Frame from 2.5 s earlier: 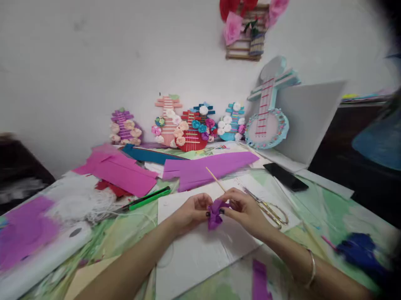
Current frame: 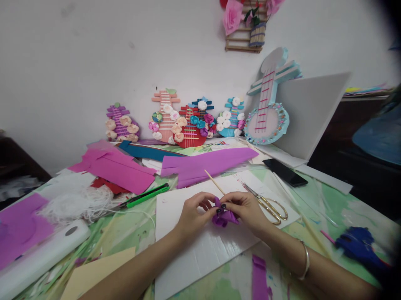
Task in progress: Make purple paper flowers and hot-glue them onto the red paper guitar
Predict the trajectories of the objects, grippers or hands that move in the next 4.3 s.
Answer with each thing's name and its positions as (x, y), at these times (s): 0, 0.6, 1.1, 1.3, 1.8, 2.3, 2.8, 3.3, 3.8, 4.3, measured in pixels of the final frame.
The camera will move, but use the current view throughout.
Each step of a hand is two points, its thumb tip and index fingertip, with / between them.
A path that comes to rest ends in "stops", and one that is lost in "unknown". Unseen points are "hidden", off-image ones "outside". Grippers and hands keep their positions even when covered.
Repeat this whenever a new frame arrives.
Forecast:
purple crepe paper flower: (223, 213) (223, 219) (217, 221) (218, 220) (220, 218) (219, 217) (218, 216) (214, 211) (212, 212) (211, 213)
thin wooden skewer: (221, 190) (219, 194) (218, 199) (218, 199) (219, 196) (220, 196) (228, 185) (233, 191) (232, 196) (226, 199)
left hand: (219, 208)/(219, 203) (220, 209)/(215, 210) (219, 207)/(214, 210) (222, 215)/(215, 210) (222, 220)/(215, 212) (219, 218)/(213, 210) (217, 209)/(216, 206) (210, 204)/(210, 203) (211, 201)/(211, 198) (210, 203)/(211, 196)
right hand: (221, 205)/(220, 205) (219, 207)/(220, 208) (218, 216)/(221, 214) (218, 214)/(220, 212) (220, 212)/(222, 210) (224, 212)/(225, 211) (229, 194)/(222, 192) (234, 191)/(229, 196) (231, 198)/(224, 199) (230, 199)/(226, 203)

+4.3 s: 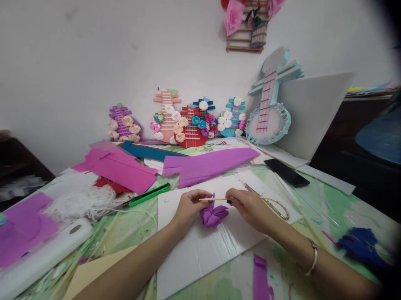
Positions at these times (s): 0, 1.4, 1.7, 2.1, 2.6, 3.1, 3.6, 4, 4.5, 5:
purple crepe paper flower: (212, 212) (218, 218) (218, 219) (219, 212) (220, 211) (219, 212) (219, 217) (217, 220) (216, 217) (215, 220)
thin wooden skewer: (227, 199) (232, 203) (235, 202) (240, 197) (243, 196) (243, 198) (240, 202) (238, 203) (240, 202) (241, 204)
left hand: (211, 203)/(212, 196) (217, 210)/(218, 203) (217, 211)/(219, 206) (218, 206)/(219, 205) (215, 209)/(223, 207) (214, 213)/(222, 216) (213, 217)/(222, 222) (210, 218)/(217, 221) (212, 216)/(216, 224) (213, 220)/(221, 224)
right hand: (232, 199)/(227, 202) (224, 204)/(230, 208) (222, 205)/(231, 208) (224, 202)/(232, 204) (224, 203)/(231, 205) (222, 205)/(229, 210) (222, 206)/(228, 211) (221, 211)/(224, 213) (221, 210)/(225, 213) (223, 213)/(226, 216)

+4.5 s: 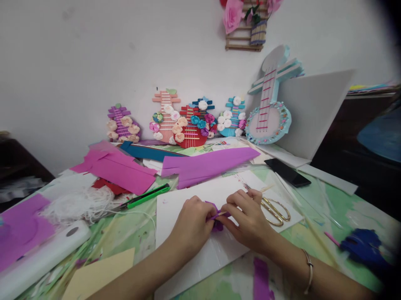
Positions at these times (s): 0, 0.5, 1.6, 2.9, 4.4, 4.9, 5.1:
purple crepe paper flower: (215, 218) (214, 222) (217, 222) (215, 215) (219, 205) stops
thin wooden skewer: (239, 203) (240, 205) (243, 202) (227, 181) (213, 180) stops
left hand: (211, 218)/(215, 226) (212, 222)/(220, 226) (212, 218)/(215, 224) (214, 213)/(215, 210) (217, 206)/(216, 204) stops
right hand: (220, 212)/(224, 214) (222, 214)/(225, 218) (223, 209)/(224, 211) (220, 220)/(219, 213) (224, 214)/(222, 214) stops

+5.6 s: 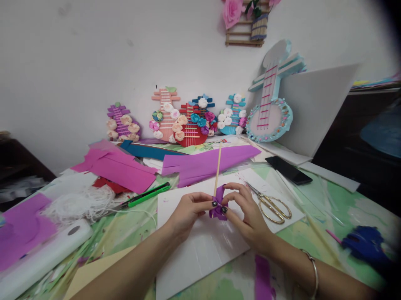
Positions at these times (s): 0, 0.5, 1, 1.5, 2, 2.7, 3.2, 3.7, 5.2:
purple crepe paper flower: (219, 205) (214, 201) (204, 187) (202, 187) (202, 187) (193, 184) (211, 200) (213, 202) (209, 206)
thin wooden skewer: (217, 177) (224, 176) (224, 192) (225, 192) (225, 193) (223, 195) (226, 213) hidden (224, 208)
left hand: (218, 204)/(215, 201) (212, 204)/(210, 205) (200, 196)/(205, 196) (200, 198)/(205, 196) (200, 196)/(203, 197) (190, 187)/(191, 189) (206, 202)/(206, 208) (208, 203)/(209, 208) (207, 203)/(208, 201)
right hand: (227, 207)/(225, 208) (232, 196)/(233, 183) (235, 186)/(231, 189) (234, 192)/(235, 189) (235, 193)/(236, 189) (233, 197)/(225, 195) (225, 209)/(229, 217) (224, 212)/(214, 209) (232, 207)/(221, 208)

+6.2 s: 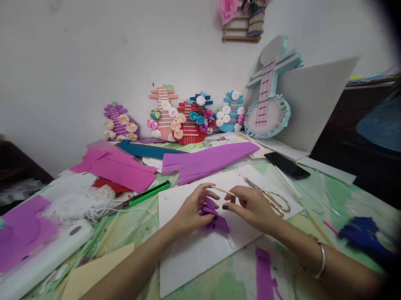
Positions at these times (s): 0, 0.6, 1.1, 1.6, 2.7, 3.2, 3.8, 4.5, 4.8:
purple crepe paper flower: (213, 215) (220, 218) (221, 221) (220, 222) (219, 221) (219, 228) (220, 226) (217, 221) (215, 223)
thin wooden skewer: (229, 193) (225, 204) (223, 205) (223, 207) (226, 204) (228, 209) (229, 209) (225, 205) (224, 206)
left hand: (214, 216)/(216, 188) (219, 222)/(223, 191) (219, 223)/(224, 192) (222, 227)/(227, 194) (216, 211)/(220, 200) (220, 223)/(219, 205) (220, 229)/(221, 203) (219, 220)/(217, 202) (218, 222)/(217, 205)
right hand: (225, 204)/(228, 204) (224, 210)/(220, 211) (223, 210)/(220, 212) (224, 213)/(224, 216) (226, 208)/(226, 210) (225, 212)/(225, 214) (227, 214)/(226, 213) (221, 217)/(219, 205) (222, 217)/(220, 207)

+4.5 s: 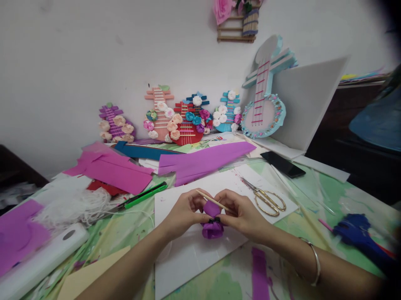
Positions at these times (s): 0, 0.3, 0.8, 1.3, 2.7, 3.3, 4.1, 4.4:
purple crepe paper flower: (212, 222) (211, 224) (211, 224) (211, 223) (214, 224) (217, 222) (217, 226) (218, 235)
thin wooden skewer: (221, 205) (220, 206) (219, 204) (220, 203) (229, 205) (232, 201) (237, 200) (239, 202)
left hand: (215, 221)/(213, 202) (214, 222)/(213, 206) (215, 215)/(217, 206) (214, 210)/(217, 201) (216, 210)/(213, 204) (217, 212)/(218, 204) (216, 215)/(218, 207) (211, 231)/(222, 223)
right hand: (217, 217)/(215, 205) (218, 217)/(216, 207) (223, 203)/(217, 206) (222, 202)/(218, 205) (221, 203)/(228, 211) (218, 204)/(228, 207) (222, 208)/(225, 209) (220, 217)/(223, 221)

